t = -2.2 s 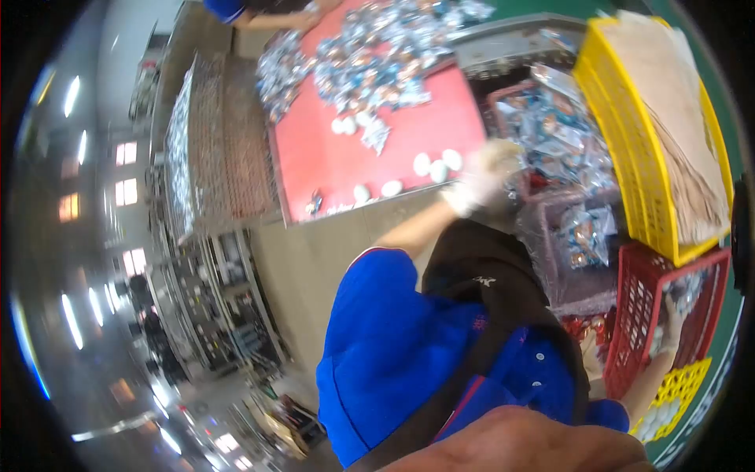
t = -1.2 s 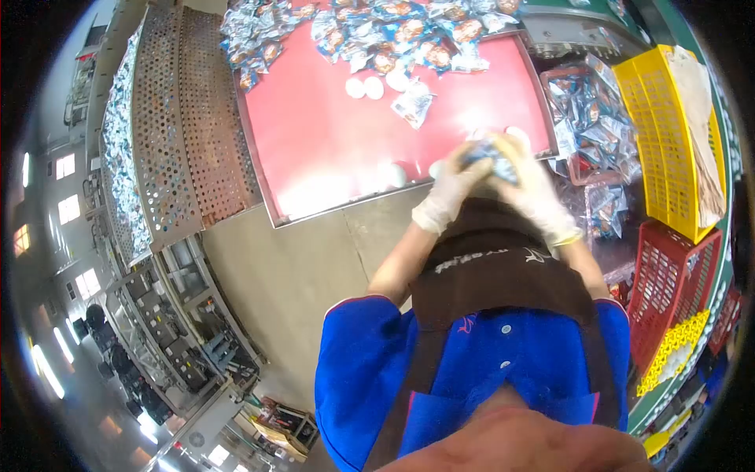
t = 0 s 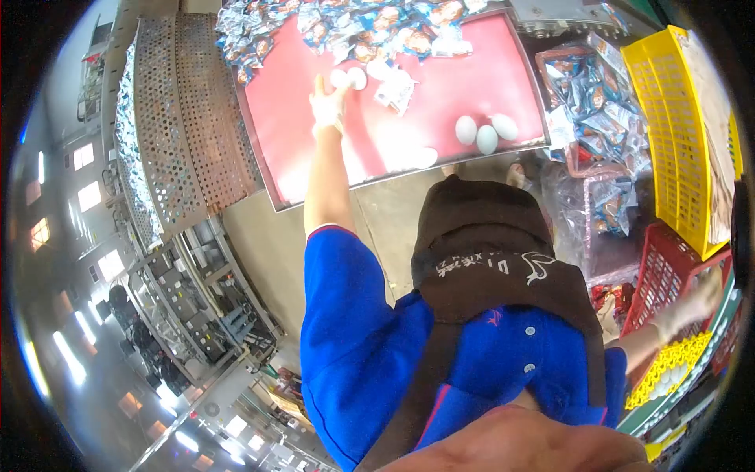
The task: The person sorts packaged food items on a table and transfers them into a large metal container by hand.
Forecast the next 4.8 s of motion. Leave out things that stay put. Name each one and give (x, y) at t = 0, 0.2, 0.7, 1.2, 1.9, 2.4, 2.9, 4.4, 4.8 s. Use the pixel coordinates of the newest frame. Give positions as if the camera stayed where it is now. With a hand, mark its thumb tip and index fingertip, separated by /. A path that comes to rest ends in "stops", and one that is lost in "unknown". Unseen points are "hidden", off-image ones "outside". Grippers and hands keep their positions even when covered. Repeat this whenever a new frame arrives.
three pale eggs: (486, 132) (486, 132) (445, 125) (456, 127) (693, 305) hidden hidden hidden hidden
pair of white eggs: (348, 79) (352, 78) (358, 74) (383, 96) (714, 319) hidden hidden hidden hidden
bunch of foil egg packets: hidden hidden hidden hidden hidden hidden hidden (352, 29) (335, 90)
left hand: (349, 83)/(319, 75) (369, 66)/(347, 58) (380, 73)/(365, 63) (383, 108)/(377, 92) (698, 328)/(713, 314) (672, 286)/(674, 282) (686, 259)/(692, 251) (401, 106)/(408, 86) (331, 146)/(339, 138)
right hand: (717, 273)/(716, 262) (484, 140)/(508, 110) (428, 144)/(432, 121) (460, 112)/(450, 105) (714, 307)/(706, 298) (693, 287)/(687, 287) (707, 290)/(706, 290) (379, 24)/outside (359, 97)/(342, 68)

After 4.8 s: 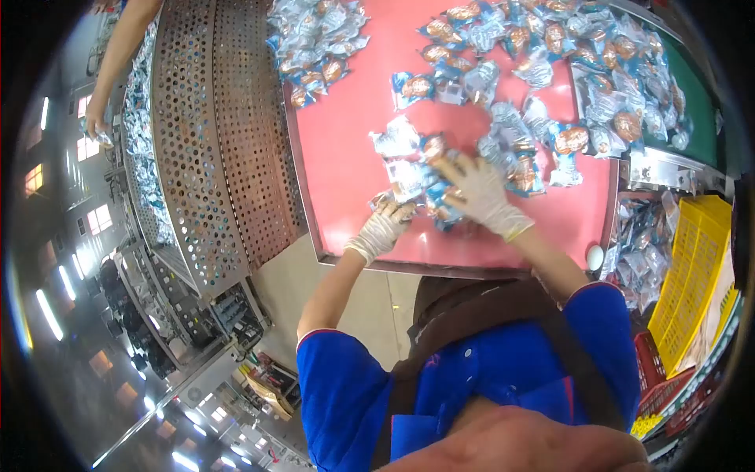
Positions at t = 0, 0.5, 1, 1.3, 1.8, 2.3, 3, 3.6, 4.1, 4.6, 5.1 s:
bunch of foil egg packets: (422, 175) (408, 185) (394, 225) (388, 234) (403, 233) (383, 234) (419, 227) (423, 225) (422, 229) (410, 225) (401, 231)
left hand: (399, 229)/(410, 223) (395, 231)/(397, 219) (389, 246)/(380, 227) (379, 222)/(367, 199) (367, 191)/(360, 171) (370, 243)/(359, 224) (392, 261)/(367, 237) (409, 253)/(402, 228) (413, 255)/(401, 228) (397, 259)/(387, 233) (397, 254)/(388, 233)
right hand: (451, 198)/(443, 159) (424, 184)/(413, 166) (402, 246)/(414, 225) (418, 202)/(422, 177) (438, 247)/(439, 237) (431, 209)/(435, 179) (486, 189)/(508, 164) (530, 223)/(542, 212) (470, 242)/(479, 227) (486, 218)/(503, 205) (430, 257)/(421, 225)

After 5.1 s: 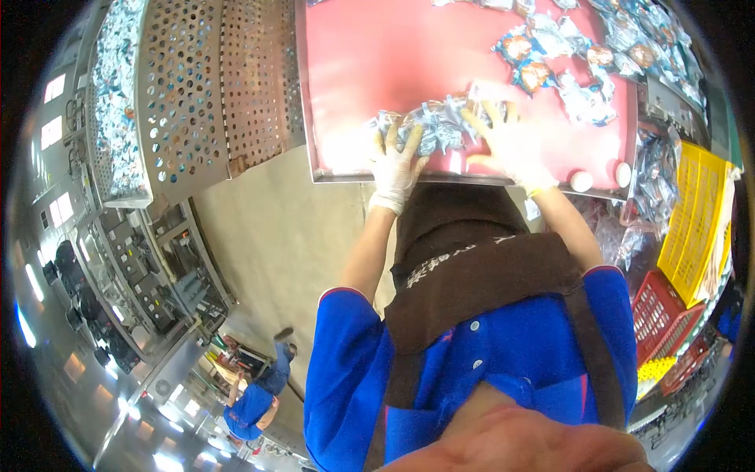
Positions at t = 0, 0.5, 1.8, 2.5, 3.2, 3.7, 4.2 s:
bunch of foil egg packets: (439, 124) (419, 144) (127, 178) hidden hidden hidden hidden
bunch of foil egg packets: hidden hidden hidden hidden (536, 64) (458, 96) (473, 86)
left hand: (426, 159)/(420, 129) (427, 179)/(419, 141) (126, 193)/(125, 168) (122, 194)/(123, 176) (503, 73)/(521, 51) (431, 99)/(432, 87) (489, 19)/outside
right hand: (479, 152)/(475, 107) (457, 167)/(442, 133) (113, 208)/(122, 180) (100, 198)/(114, 152) (538, 100)/(553, 84) (511, 111)/(524, 90) (510, 107)/(501, 88)

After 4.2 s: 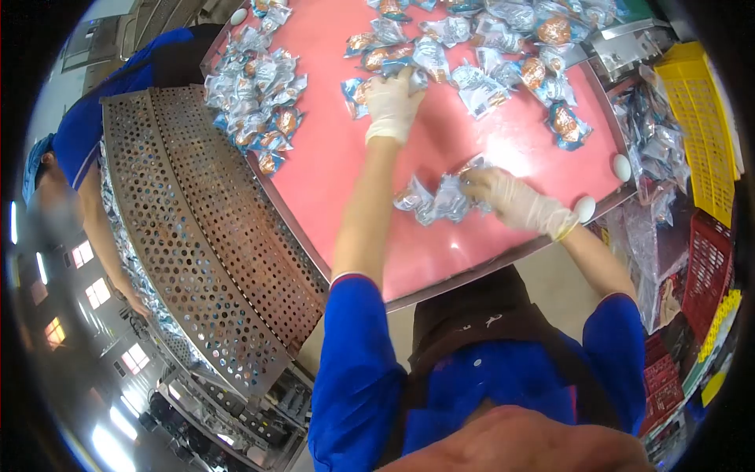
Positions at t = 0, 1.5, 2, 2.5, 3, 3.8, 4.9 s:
bunch of foil egg packets: (444, 197) (472, 188) (457, 193) (463, 203) (242, 252) (202, 356) hidden
left hand: (421, 103)/(404, 69) (449, 223)/(450, 193) (445, 215)/(447, 190) (447, 220)/(449, 202) (226, 299)/(215, 286) (209, 359)/(197, 345) (173, 350)/(151, 306)
right hand: (486, 194)/(469, 183) (535, 200)/(548, 185) (492, 213)/(478, 185) (491, 218)/(475, 186) (324, 223)/(250, 194) (212, 370)/(200, 350) (570, 124)/(573, 109)

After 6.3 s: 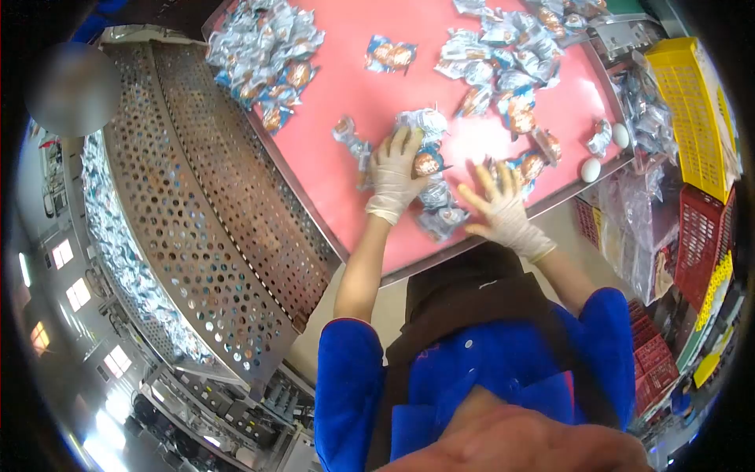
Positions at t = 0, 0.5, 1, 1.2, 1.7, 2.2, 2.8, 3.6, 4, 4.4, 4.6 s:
bunch of foil egg packets: hidden hidden (485, 166) (474, 172) (473, 169) (463, 191) (457, 194) (454, 188) (460, 184) hidden hidden
left hand: (426, 177)/(419, 130) (413, 205)/(419, 183) (477, 203)/(471, 175) (460, 209)/(445, 186) (486, 179)/(456, 168) (466, 217)/(452, 201) (456, 232)/(459, 222) (420, 229)/(394, 218) (394, 243)/(368, 239) (434, 223)/(415, 206) (461, 225)/(441, 199)
right hand: (473, 215)/(467, 178) (469, 160)/(452, 143) (514, 176)/(504, 152) (514, 180)/(508, 154) (492, 188)/(482, 165) (506, 186)/(492, 157) (519, 126)/(502, 118) (547, 140)/(538, 121) (551, 140)/(545, 120) (537, 141)/(534, 142) (543, 165)/(541, 148)

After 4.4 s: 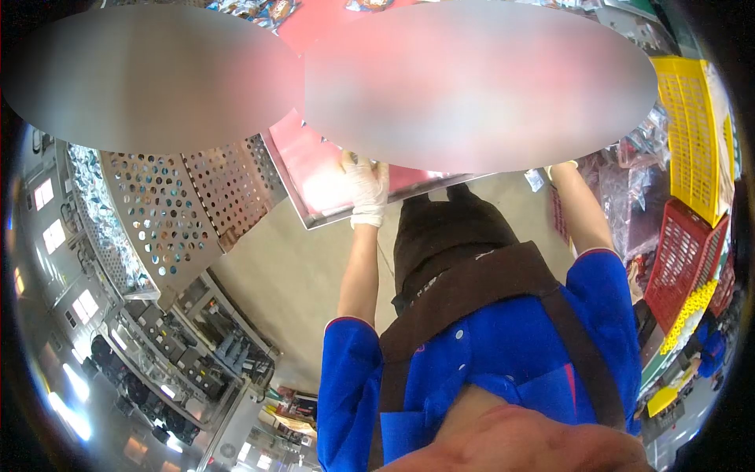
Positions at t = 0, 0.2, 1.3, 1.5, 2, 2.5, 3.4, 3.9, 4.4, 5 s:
bunch of foil egg packets: hidden hidden (140, 218) (130, 237) (125, 248) hidden hidden hidden hidden hidden
bunch of foil egg packets: hidden hidden hidden hidden hidden hidden (327, 104) (384, 98) (373, 111) (387, 111)
left hand: (384, 162)/(365, 139) (412, 167)/(392, 133) (157, 277)/(111, 280) (104, 329)/(80, 337) (128, 255)/(121, 239) (123, 248)/(125, 239) (326, 85)/(327, 58) (377, 94)/(366, 81) (346, 128)/(329, 105) (346, 133)/(346, 134)
right hand: (510, 99)/(508, 103) (509, 116)/(510, 99) (195, 210)/(117, 205) (90, 324)/(68, 324) (130, 262)/(122, 244) (130, 273)/(122, 252) (423, 70)/(412, 55) (422, 104)/(428, 77) (493, 60)/(497, 50) (460, 108)/(461, 100)

